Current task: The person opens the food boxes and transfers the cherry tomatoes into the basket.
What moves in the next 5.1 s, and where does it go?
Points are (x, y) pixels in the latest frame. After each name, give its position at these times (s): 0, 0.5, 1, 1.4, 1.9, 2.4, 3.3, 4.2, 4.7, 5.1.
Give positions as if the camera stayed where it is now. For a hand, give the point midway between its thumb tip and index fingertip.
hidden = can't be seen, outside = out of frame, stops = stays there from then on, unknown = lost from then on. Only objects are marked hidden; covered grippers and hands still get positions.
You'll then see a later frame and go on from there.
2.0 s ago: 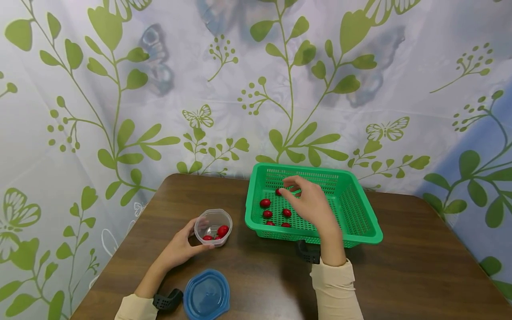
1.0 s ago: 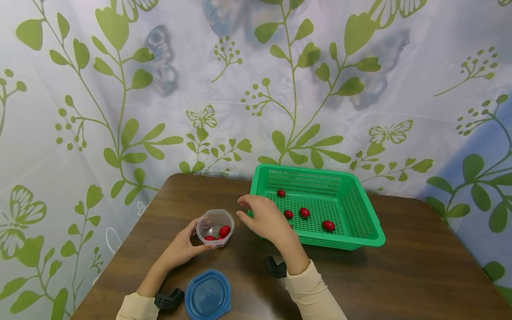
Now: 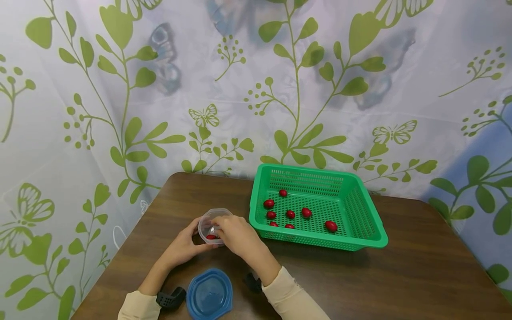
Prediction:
small red cherry tomato: (211, 236) (210, 236) (208, 235) (207, 234) (207, 232) (206, 231) (208, 231) (212, 219) (224, 209) (240, 201)
right hand: (216, 231) (214, 237) (212, 237) (210, 236) (210, 233) (210, 233) (209, 234) (211, 221) (223, 213) (239, 205)

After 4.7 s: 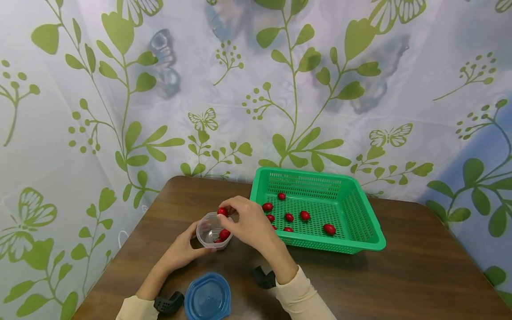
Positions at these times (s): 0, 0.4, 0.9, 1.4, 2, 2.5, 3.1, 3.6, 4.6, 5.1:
small red cherry tomato: (222, 212) (238, 204) (261, 194) (277, 190) (283, 222) stops
right hand: (222, 216) (237, 207) (262, 197) (278, 192) (285, 192) (278, 194) (260, 199) (240, 210) (213, 231) (213, 235)

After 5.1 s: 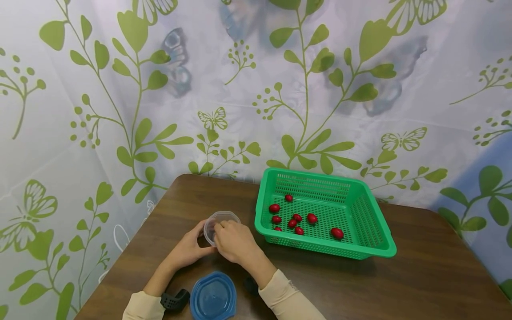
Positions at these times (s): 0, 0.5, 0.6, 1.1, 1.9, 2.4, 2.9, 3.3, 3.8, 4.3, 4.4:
large red cherry tomato: hidden hidden hidden (218, 233) (214, 233) (215, 233) (216, 226) (223, 221) (237, 215) (261, 203) (266, 202)
right hand: (220, 234) (218, 235) (217, 234) (214, 238) (216, 238) (217, 236) (217, 229) (224, 225) (238, 219) (262, 208) (268, 206)

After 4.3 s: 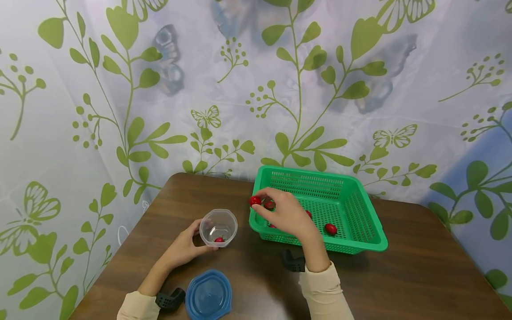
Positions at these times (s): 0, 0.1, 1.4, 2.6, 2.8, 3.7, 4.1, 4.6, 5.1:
large red cherry tomato: (255, 201) (261, 200) (268, 224) stops
small red cherry tomato: (219, 240) (219, 240) (219, 240) hidden hidden hidden (207, 232) (209, 231) (212, 224)
right hand: (256, 206) (262, 204) (265, 201) (213, 230) (214, 231) (210, 236) (207, 234) (209, 233) (211, 226)

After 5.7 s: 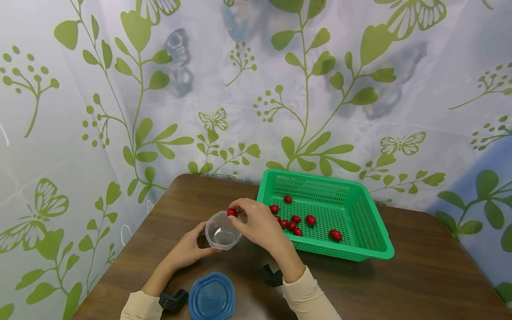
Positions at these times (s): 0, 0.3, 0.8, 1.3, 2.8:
small red cherry tomato: (232, 213) (243, 207) (260, 200) (264, 199) hidden
right hand: (233, 216) (244, 210) (261, 203) (265, 201) (300, 192)

